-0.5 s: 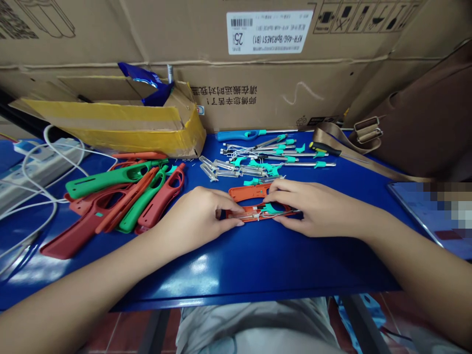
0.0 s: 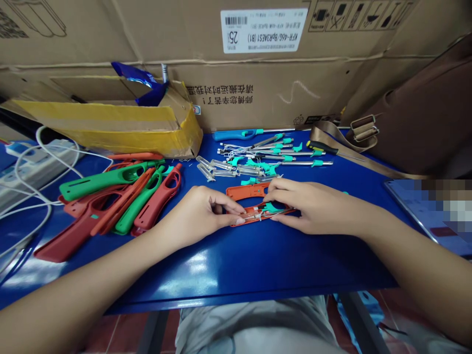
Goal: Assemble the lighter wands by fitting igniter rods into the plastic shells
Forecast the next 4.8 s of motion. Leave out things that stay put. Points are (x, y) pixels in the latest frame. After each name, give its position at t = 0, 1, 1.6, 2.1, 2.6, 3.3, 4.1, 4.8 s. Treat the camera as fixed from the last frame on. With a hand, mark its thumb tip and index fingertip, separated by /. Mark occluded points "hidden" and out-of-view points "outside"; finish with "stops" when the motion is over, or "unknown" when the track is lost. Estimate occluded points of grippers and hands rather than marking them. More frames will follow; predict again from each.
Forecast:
left hand: (245, 220)/(247, 217) (244, 213)/(246, 204) (247, 224)/(263, 217) (244, 224)/(259, 214) (244, 222)/(259, 214) (238, 221)/(245, 215) (240, 217)/(245, 213) (241, 216)/(246, 211)
right hand: (277, 216)/(269, 208) (266, 213)/(265, 209) (298, 205)/(304, 209) (291, 211)/(301, 211) (288, 206)/(298, 209) (272, 219)/(263, 203) (264, 211)/(254, 199) (260, 206)/(263, 204)

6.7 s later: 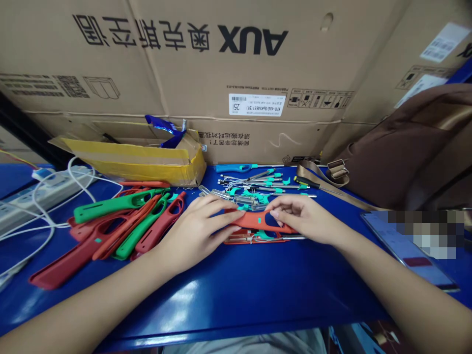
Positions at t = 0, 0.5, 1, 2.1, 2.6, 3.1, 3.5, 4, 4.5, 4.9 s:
orange lighter shell with igniter rod: (249, 237) (252, 238) (251, 239) (248, 237) (247, 224) (249, 231) (246, 245) (246, 235) (236, 225) (234, 218)
orange shell cover half: (252, 220) (252, 234) (251, 235) (248, 234) (247, 221) (249, 228) (246, 242) (246, 233) (236, 224) (234, 218)
left hand: (234, 228)/(244, 217) (240, 244)/(243, 233) (239, 246)/(243, 235) (242, 244)/(243, 236) (239, 233)/(240, 230) (252, 237)/(253, 237) (248, 255)/(254, 246) (243, 245)/(245, 235) (233, 232)/(227, 231) (233, 226)/(221, 232)
right hand: (269, 215)/(266, 217) (272, 250)/(259, 228) (270, 247)/(258, 229) (260, 240)/(258, 237) (271, 223)/(266, 220) (263, 240)/(252, 228) (261, 248)/(259, 250) (275, 236)/(282, 242) (279, 232)/(276, 218) (292, 208)/(296, 214)

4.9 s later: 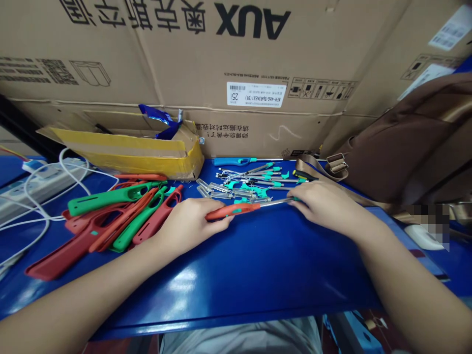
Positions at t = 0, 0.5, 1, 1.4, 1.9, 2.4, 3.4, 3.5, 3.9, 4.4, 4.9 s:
orange lighter shell with igniter rod: (232, 210) (233, 211) (238, 218) (236, 220) (235, 223) (238, 225) (247, 212) (247, 213) (252, 216) (253, 218) (247, 219)
orange shell cover half: (232, 210) (233, 211) (238, 218) (236, 220) (235, 223) (238, 226) (247, 214) (247, 215) hidden hidden hidden
left hand: (230, 218)/(219, 224) (230, 219)/(221, 223) (237, 227)/(225, 232) (244, 228)/(229, 241) (239, 230)/(221, 241) (239, 232)/(230, 234) (237, 222)/(237, 218) (238, 223)/(237, 223) (232, 221)/(241, 209) (236, 235)/(242, 214) (233, 229)/(237, 215)
right hand: (291, 201)/(294, 207) (299, 197)/(299, 197) (277, 215)/(277, 215) (271, 218)/(264, 213) (275, 217)/(265, 215) (273, 217)/(267, 216) (282, 210)/(285, 212) (283, 212)/(285, 213) (286, 212)/(285, 213) (288, 209)/(287, 208) (297, 175)/(296, 171)

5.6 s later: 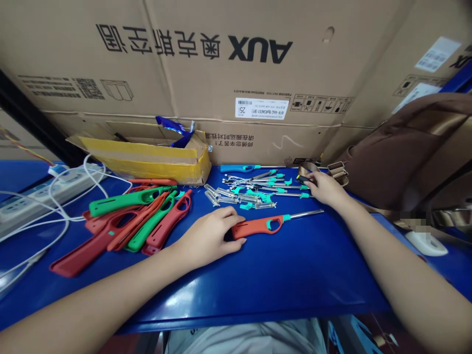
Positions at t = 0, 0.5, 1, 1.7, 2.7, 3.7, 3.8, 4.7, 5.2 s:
orange lighter shell with igniter rod: (255, 227) (261, 230) (257, 237) (262, 234) (279, 234) stops
black and yellow screwdriver: (308, 176) (284, 189) (220, 214) (223, 190) (287, 195) (287, 196) (287, 196) (299, 201) (306, 196)
left hand: (244, 240)/(247, 222) (246, 241)/(251, 227) (245, 245)/(249, 236) (245, 247)/(255, 234) (262, 246)/(265, 237) (259, 238)/(259, 240) (259, 237)/(259, 240) (262, 243)/(263, 247) (257, 249)/(265, 225)
right hand: (306, 182)/(304, 180) (280, 193)/(272, 180) (227, 216)/(210, 216) (227, 198)/(223, 187) (292, 172)/(289, 177) (294, 173)/(291, 178) (294, 173)/(291, 179) (312, 184)/(304, 176) (305, 186)/(311, 161)

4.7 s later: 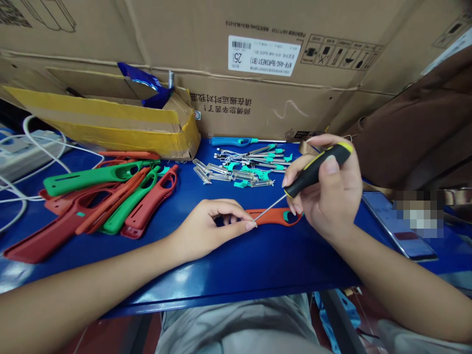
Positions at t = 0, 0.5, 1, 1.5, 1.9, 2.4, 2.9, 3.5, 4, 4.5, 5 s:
black and yellow screwdriver: (306, 178) (318, 172) (298, 185) (290, 186) (289, 188) (284, 191) (276, 199) (279, 206) (279, 217) (275, 200) (274, 203)
left hand: (256, 226)/(257, 229) (250, 230)/(260, 205) (254, 239)/(262, 219) (252, 239)/(260, 221) (251, 239)/(260, 220) (251, 238)/(260, 218) (250, 239)/(259, 226) stops
right hand: (328, 156)/(315, 146) (319, 158)/(332, 121) (281, 189)/(299, 147) (274, 189)/(284, 154) (271, 197)/(282, 155) (267, 200)/(275, 155) (269, 214)/(268, 170) (264, 216)/(268, 184) (274, 226)/(260, 195) (286, 213)/(271, 170) (276, 217)/(268, 181)

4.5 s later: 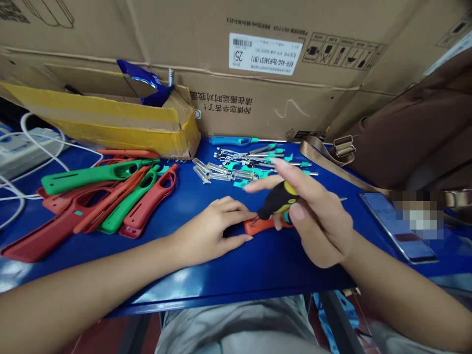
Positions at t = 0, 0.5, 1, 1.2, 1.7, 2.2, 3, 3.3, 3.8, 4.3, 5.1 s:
right hand: (287, 214)/(272, 170) (276, 218)/(269, 181) (266, 221)/(271, 186) (278, 208)/(265, 172) (266, 214)/(264, 178) (264, 221)/(263, 181) (273, 217)/(269, 187) (281, 209)/(265, 181) (279, 210)/(264, 175) (271, 206)/(259, 175) (278, 212)/(259, 182)

